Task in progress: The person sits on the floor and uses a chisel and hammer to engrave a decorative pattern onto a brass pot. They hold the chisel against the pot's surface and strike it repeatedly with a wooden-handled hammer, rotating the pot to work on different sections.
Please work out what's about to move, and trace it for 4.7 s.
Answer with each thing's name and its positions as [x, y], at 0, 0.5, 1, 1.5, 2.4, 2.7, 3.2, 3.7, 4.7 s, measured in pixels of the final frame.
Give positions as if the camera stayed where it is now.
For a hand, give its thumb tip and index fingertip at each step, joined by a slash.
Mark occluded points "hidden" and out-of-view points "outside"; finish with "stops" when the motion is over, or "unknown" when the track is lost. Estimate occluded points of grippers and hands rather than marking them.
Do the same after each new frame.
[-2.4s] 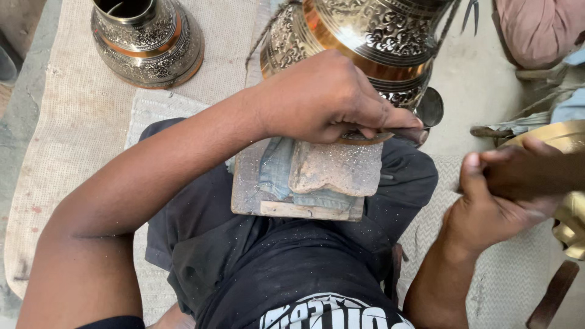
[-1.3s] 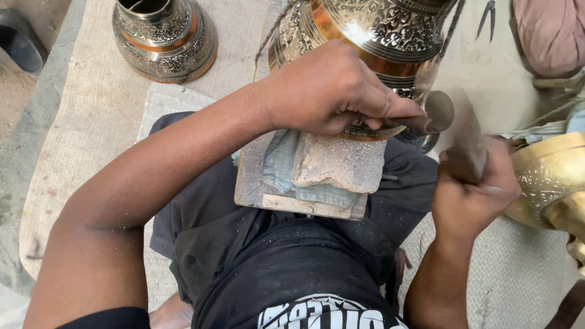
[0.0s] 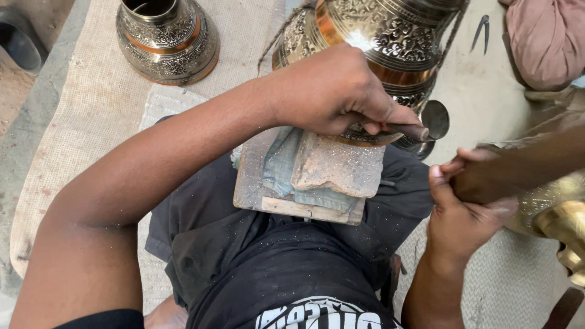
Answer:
metal engraving chisel: [405, 131] [405, 112] [397, 102] [396, 100] [398, 101] [395, 101] [402, 101] [394, 86] hidden
wooden striking mallet: [530, 166] [565, 151] outside [462, 72] [530, 79] [433, 78] [575, 73] [478, 50] [439, 69]
left hand: [372, 124]/[415, 121] [364, 116]/[414, 96] [359, 110]/[410, 93] [360, 108]/[399, 93] [359, 104]/[408, 86] [357, 104]/[412, 89] [358, 105]/[412, 89] [376, 102]/[404, 69] [356, 100]/[383, 86]
right hand: [436, 167]/[464, 160] [480, 144]/[519, 133] [513, 123]/[523, 103] [504, 114]/[511, 100] [486, 117]/[489, 106] [486, 120]/[495, 99] [478, 116]/[507, 91] [540, 93]/[539, 73] [566, 99]/[541, 52]

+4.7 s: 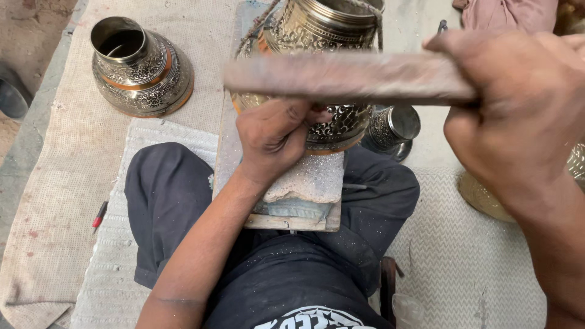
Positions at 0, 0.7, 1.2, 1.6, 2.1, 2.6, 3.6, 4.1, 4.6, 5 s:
metal engraving chisel: hidden [316, 103] [312, 98] [308, 94] [298, 80] [353, 120] [339, 118] stops
wooden striking mallet: [366, 79] [397, 66] [346, 81] [393, 35] [525, 80] [401, 98] [381, 94] [360, 100] [498, 109] [400, 58]
left hand: [303, 113]/[320, 99] [303, 113]/[316, 101] [307, 112]/[319, 94] [307, 104]/[309, 73] [311, 107]/[294, 55] [325, 129]/[368, 104] [327, 126]/[352, 111] [323, 127]/[346, 113] [323, 125]/[357, 102] [322, 120]/[353, 96]
right hand: [474, 92]/[441, 55] [460, 99]/[438, 80] [457, 101]/[426, 64] [484, 76]/[451, 27] [448, 107]/[475, 87] [459, 125]/[477, 100] [442, 122]/[436, 110] [435, 129]/[434, 113] [440, 119]/[450, 106] [480, 107]/[478, 84]

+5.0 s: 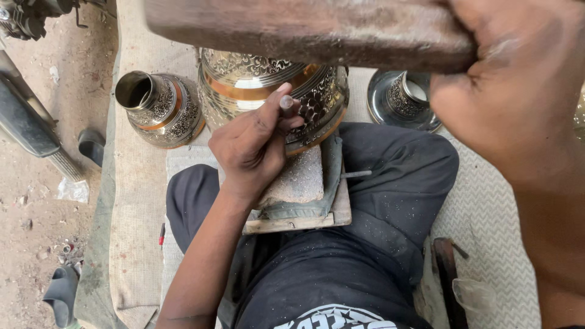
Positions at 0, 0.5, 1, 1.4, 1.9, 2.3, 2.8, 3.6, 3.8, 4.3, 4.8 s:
metal engraving chisel: [286, 108] [280, 111] [274, 114] [273, 114] [276, 105] [279, 98] [282, 87] [279, 95] [279, 96] [277, 98] [276, 100]
wooden striking mallet: [320, 29] [281, 85] [282, 81] [268, 74] [279, 107] [300, 84] [332, 34] [294, 24] [311, 7] [313, 74] [365, 15]
left hand: [279, 117]/[286, 87] [275, 115]/[282, 104] [273, 116]/[285, 104] [266, 125]/[276, 124] [267, 125]/[271, 136] [272, 118]/[274, 100] [275, 103]/[280, 66] [274, 108]/[282, 97] [269, 110]/[281, 102] [266, 112]/[281, 94] [268, 112]/[283, 88]
right hand: [440, 53]/[423, 26] [396, 72]/[374, 54] [406, 65]/[384, 67] [400, 75]/[373, 77] [398, 76]/[375, 88] [406, 76]/[382, 62] [438, 86]/[422, 53] [414, 71]/[387, 54] [406, 64]/[386, 57] [395, 72]/[386, 57] [392, 75]/[391, 60]

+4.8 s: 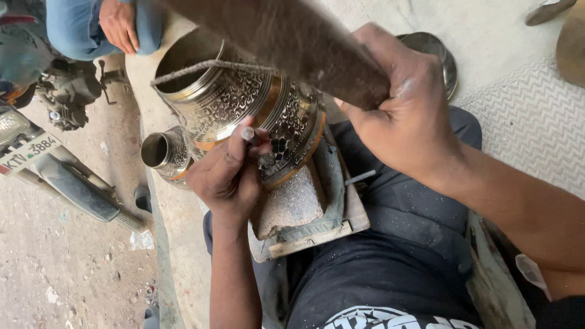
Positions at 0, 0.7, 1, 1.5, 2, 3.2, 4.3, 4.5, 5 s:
metal engraving chisel: [250, 136] [249, 119] [248, 110] [260, 105] [258, 110] [254, 112] [271, 107] stops
wooden striking mallet: [288, 46] [269, 108] [300, 59] [367, 7] [285, 73] [303, 80] [317, 77] [322, 80] [345, 91]
left hand: [249, 146]/[250, 126] [245, 147]/[252, 127] [252, 131]/[244, 96] [255, 128]/[256, 87] [256, 130]/[256, 91] [250, 130]/[251, 92] [260, 131]/[274, 91] [258, 134]/[275, 93] [253, 137]/[274, 96]
right hand: [336, 87]/[328, 75] [341, 76]/[328, 69] [391, 59]/[366, 45] [364, 61]/[339, 36] [355, 74]/[347, 65] [369, 80]/[356, 69] [363, 104]/[362, 86] [366, 108]/[366, 90] [377, 116]/[375, 96]

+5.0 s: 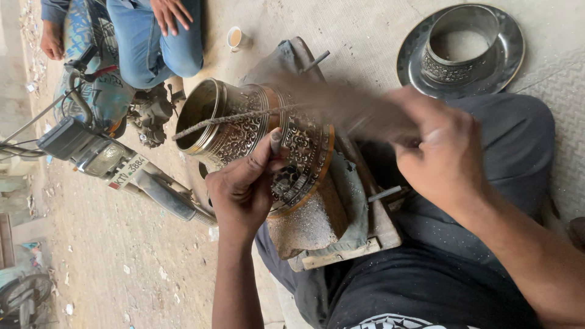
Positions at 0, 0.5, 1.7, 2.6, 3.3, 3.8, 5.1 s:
metal engraving chisel: [276, 143] [275, 144] [292, 171] [302, 171] [296, 175] [300, 165] [306, 156]
wooden striking mallet: [352, 110] [336, 118] [356, 152] [458, 121] [361, 166] [475, 124] [453, 115]
left hand: [266, 167]/[272, 133] [265, 165]/[272, 133] [281, 177]/[301, 155] [287, 183]/[304, 162] [284, 179]/[305, 160] [287, 176]/[302, 156] [285, 170]/[305, 147]
right hand: [393, 131]/[385, 113] [392, 138]/[392, 119] [396, 168]/[400, 147] [401, 179]/[411, 167] [402, 180]/[407, 164] [398, 176]/[414, 151] [399, 165]/[409, 144]

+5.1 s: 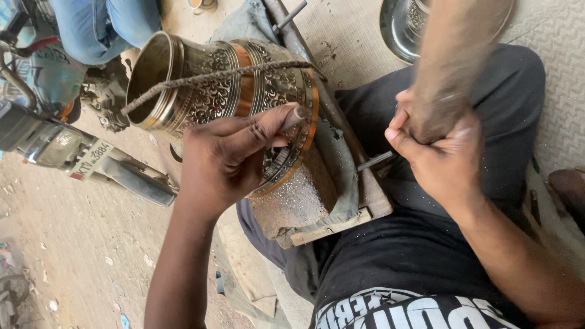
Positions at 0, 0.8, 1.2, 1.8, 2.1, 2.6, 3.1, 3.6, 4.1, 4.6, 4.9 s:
metal engraving chisel: [292, 119] [294, 119] [294, 119] [291, 131] [220, 131] [241, 131] [235, 137] [227, 140] [233, 139] [239, 137] hidden
wooden striking mallet: [452, 64] [445, 67] [400, 74] [482, 62] [378, 82] [388, 30] [251, 85] [211, 104] [210, 114] [189, 117] [187, 114]
left hand: [268, 138]/[290, 107] [262, 138]/[292, 109] [263, 139]/[292, 111] [259, 148]/[285, 119] [237, 136]/[226, 115] [241, 142]/[222, 117] [242, 140]/[223, 125] [237, 139]/[213, 127] [240, 142]/[214, 135] [239, 144]/[226, 129] [241, 144]/[223, 129]
right hand: [392, 126]/[403, 102] [383, 132]/[393, 105] [385, 134]/[396, 109] [394, 118]/[412, 88] [398, 134]/[410, 109] [395, 101]/[407, 59] [373, 55]/[329, 44] [335, 64]/[297, 50] [325, 65]/[294, 75] [306, 76]/[270, 80] [321, 78]/[295, 83]

